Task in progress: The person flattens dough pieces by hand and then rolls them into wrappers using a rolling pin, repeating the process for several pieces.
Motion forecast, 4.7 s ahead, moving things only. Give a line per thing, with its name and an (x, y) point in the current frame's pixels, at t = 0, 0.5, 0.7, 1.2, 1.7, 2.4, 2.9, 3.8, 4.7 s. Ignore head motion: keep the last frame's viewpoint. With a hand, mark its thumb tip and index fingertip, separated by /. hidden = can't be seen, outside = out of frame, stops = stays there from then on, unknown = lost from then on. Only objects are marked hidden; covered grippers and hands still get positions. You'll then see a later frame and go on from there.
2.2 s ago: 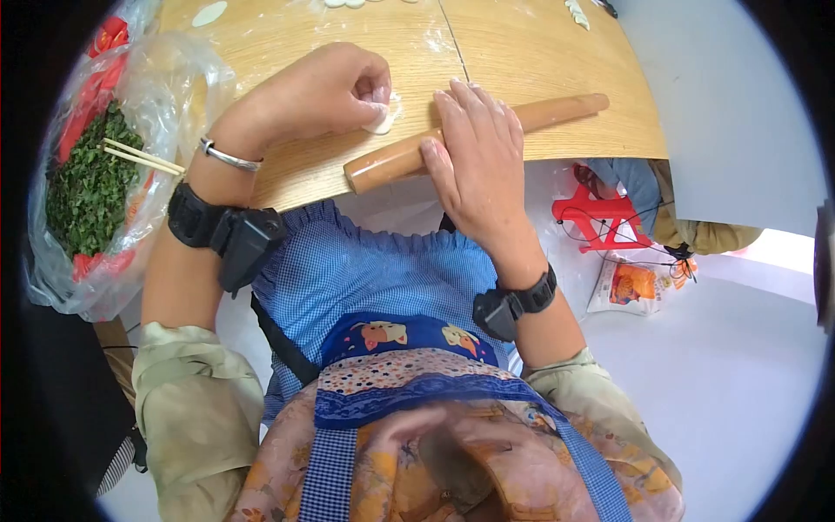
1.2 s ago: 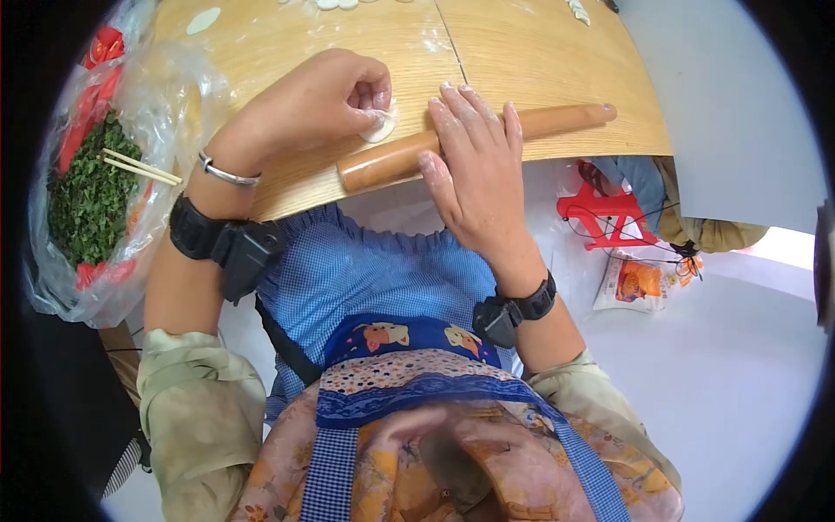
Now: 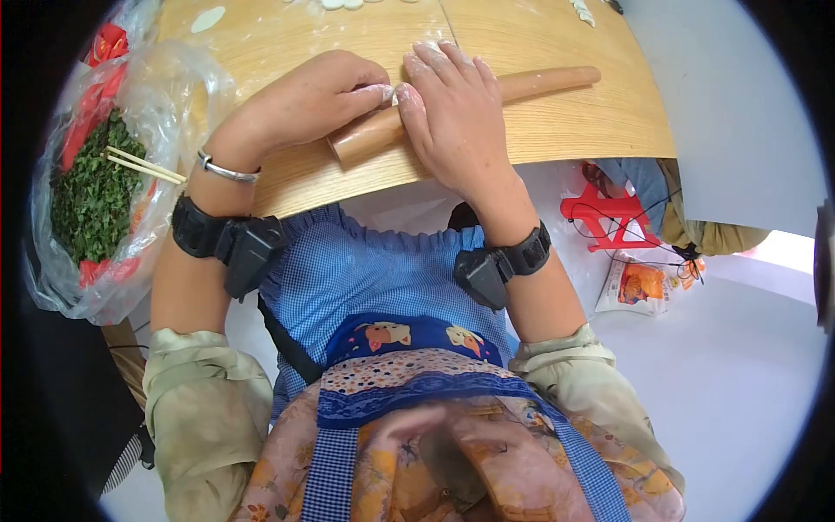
wooden rolling pin: (466, 102) (475, 125) (464, 100) (473, 123) (469, 112) (465, 98) (471, 108) (464, 95) (463, 85)
round white dough wrapper: (389, 102) (372, 123) (381, 106) (375, 131) (377, 125) (386, 109) (373, 125) (379, 107) (379, 97)
left hand: (387, 97)/(369, 101) (381, 107)/(374, 104) (385, 95)/(368, 103) (366, 112)/(366, 107) (367, 115)/(368, 109) (379, 107)/(369, 110) (384, 103)/(372, 110) (379, 97)/(366, 110) (380, 93)/(362, 112)
right hand: (401, 95)/(414, 61) (421, 141)/(438, 99) (393, 89)/(409, 59) (420, 136)/(453, 87) (398, 114)/(418, 70) (395, 98)/(416, 58) (404, 122)/(431, 74) (393, 94)/(417, 57) (387, 85)/(412, 56)

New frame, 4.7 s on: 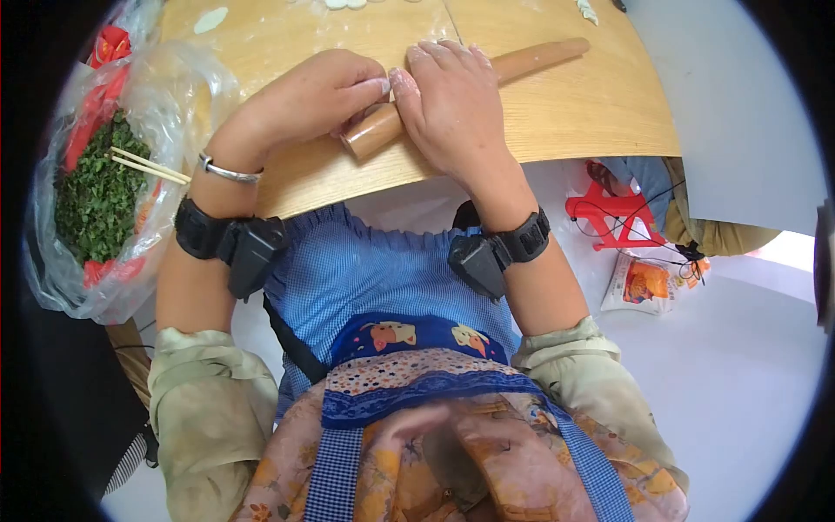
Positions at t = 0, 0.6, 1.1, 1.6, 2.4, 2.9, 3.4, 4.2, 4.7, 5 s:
wooden rolling pin: (467, 84) (484, 98) (482, 102) (464, 85) (468, 85) (481, 99) (456, 74) (459, 78) (478, 103) (461, 78)
round white dough wrapper: (384, 97) (374, 126) (368, 132) (369, 98) (365, 113) (365, 126) (359, 98) (365, 99) (373, 119) (373, 93)
left hand: (384, 92)/(367, 111) (376, 97)/(368, 107) (374, 110)/(368, 105) (388, 64)/(359, 108) (371, 95)/(357, 111) (368, 113)/(359, 107) (368, 64)/(349, 101) (373, 76)/(354, 107) (376, 103)/(358, 105) (385, 73)/(360, 105)
right hand: (391, 85)/(416, 55) (403, 116)/(433, 69) (409, 126)/(442, 76) (380, 83)/(403, 45) (387, 94)/(413, 49) (408, 128)/(443, 73) (374, 76)/(402, 40) (381, 85)/(402, 50) (419, 138)/(447, 85) (386, 88)/(407, 47)

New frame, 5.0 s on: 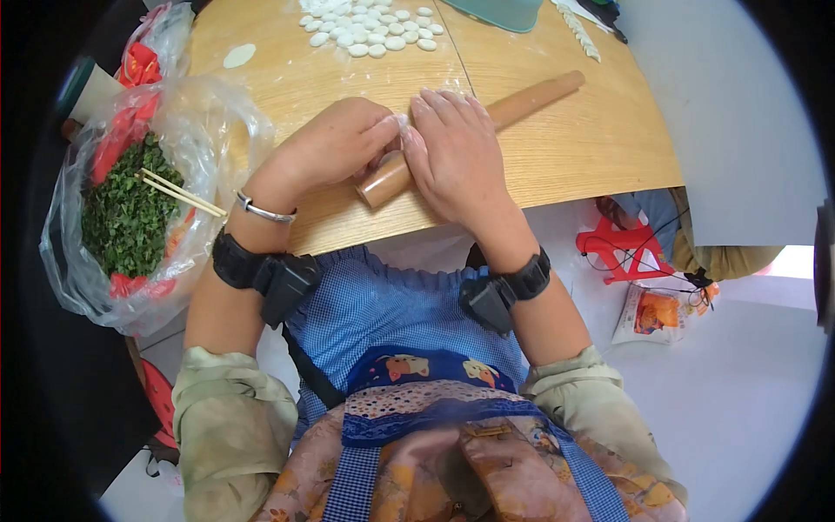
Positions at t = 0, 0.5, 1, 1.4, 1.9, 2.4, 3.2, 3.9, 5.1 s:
wooden rolling pin: (472, 130) (486, 151) (472, 132) (479, 145) (480, 145) (468, 129) (472, 136) (486, 149) (489, 155)
round white dough wrapper: (394, 144) (389, 175) (393, 160) (382, 177) (382, 181) (384, 160) (388, 169) (393, 183) (400, 169)
left hand: (405, 126)/(382, 154) (386, 150)/(379, 152) (396, 145)/(382, 153) (395, 143)/(381, 154) (393, 154)/(380, 152) (396, 135)/(375, 157) (400, 132)/(384, 157) (392, 169)/(395, 158) (399, 158)/(390, 155)
right hand: (405, 140)/(423, 100) (437, 182)/(455, 136) (404, 142)/(421, 109) (421, 164)/(442, 120) (424, 169)/(444, 129) (398, 136)/(416, 104) (408, 149)/(429, 109) (439, 180)/(458, 131) (443, 194)/(462, 139)

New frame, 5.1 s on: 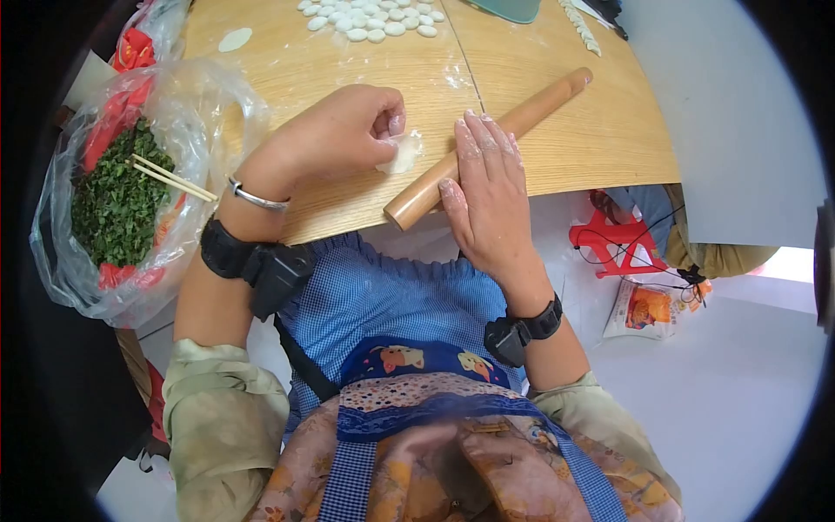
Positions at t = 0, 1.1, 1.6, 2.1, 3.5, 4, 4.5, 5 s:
wooden rolling pin: (491, 142) (475, 121) (487, 136) (466, 107) (488, 131) (469, 101) (493, 130) (472, 102)
round white dough wrapper: (398, 154) (390, 157) (387, 159) (380, 133) (385, 155) (384, 125) (394, 140) (387, 126)
left hand: (398, 143)/(388, 140) (390, 125)/(376, 148) (390, 145)/(378, 147) (389, 112)/(375, 139) (388, 135)/(375, 134) (388, 106)/(369, 135) (388, 131)/(384, 130) (395, 109)/(382, 129)
right hand: (442, 180)/(462, 125) (410, 138)/(430, 97) (438, 166)/(460, 120) (393, 110)/(413, 79) (433, 159)/(456, 117) (395, 104)/(413, 73) (443, 162)/(466, 113) (401, 106)/(421, 77)

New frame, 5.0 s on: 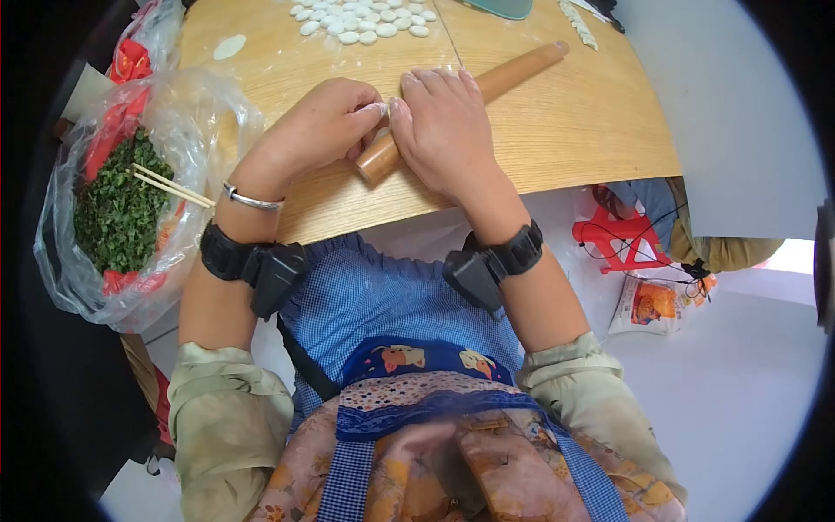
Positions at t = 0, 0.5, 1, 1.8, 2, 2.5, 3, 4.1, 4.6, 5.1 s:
wooden rolling pin: (463, 100) (484, 134) (459, 102) (460, 103) (462, 104) (470, 114) (477, 125) (476, 124) (463, 108) (482, 130)
round white dough wrapper: (380, 128) (381, 153) (375, 131) (376, 132) (377, 144) (372, 150) (378, 155) (377, 157) (368, 145) (382, 159)
left hand: (386, 111)/(375, 131) (378, 133)/(371, 131) (382, 112)/(370, 133) (381, 104)/(367, 130) (376, 119)/(362, 134) (369, 126)/(359, 127) (375, 138)/(366, 132) (373, 137)/(364, 134) (376, 111)/(361, 130) (375, 137)/(367, 135)
right hand: (392, 107)/(412, 78) (439, 163)/(457, 116) (391, 108)/(406, 79) (390, 106)/(409, 76) (396, 113)/(414, 81) (407, 130)/(429, 93) (431, 149)/(447, 107) (422, 148)/(440, 108) (390, 112)/(410, 87) (425, 155)/(448, 115)

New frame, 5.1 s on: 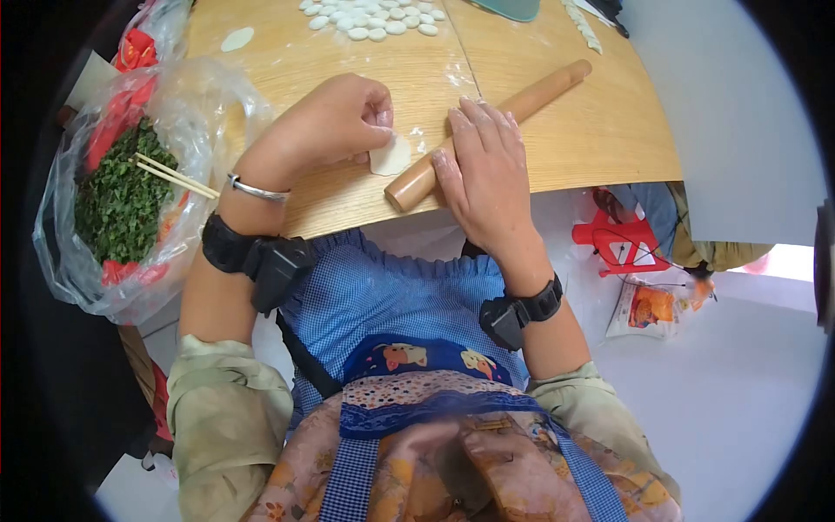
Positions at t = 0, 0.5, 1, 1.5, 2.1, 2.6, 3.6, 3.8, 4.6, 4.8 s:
wooden rolling pin: (491, 128) (471, 101) (494, 130) (493, 130) (495, 132) (500, 138) (496, 131) (505, 149) stops
round white dough wrapper: (390, 154) (385, 126) (387, 151) (382, 157) (378, 144) (409, 134) (403, 138) (420, 161) (409, 142) (408, 141)
left hand: (384, 132)/(376, 130) (389, 119)/(374, 131) (375, 136)/(381, 123) (375, 136)/(379, 126) (373, 124)/(378, 121) (403, 116)/(405, 110) (401, 121)/(395, 116) stops
right hand: (434, 151)/(457, 112) (390, 102)/(411, 79) (440, 162)/(464, 112) (441, 160)/(460, 114) (436, 187)/(455, 130) (431, 179)/(458, 126) (433, 120)/(439, 85) (447, 164)/(462, 117) (450, 176)/(464, 128) (451, 177)/(464, 130)

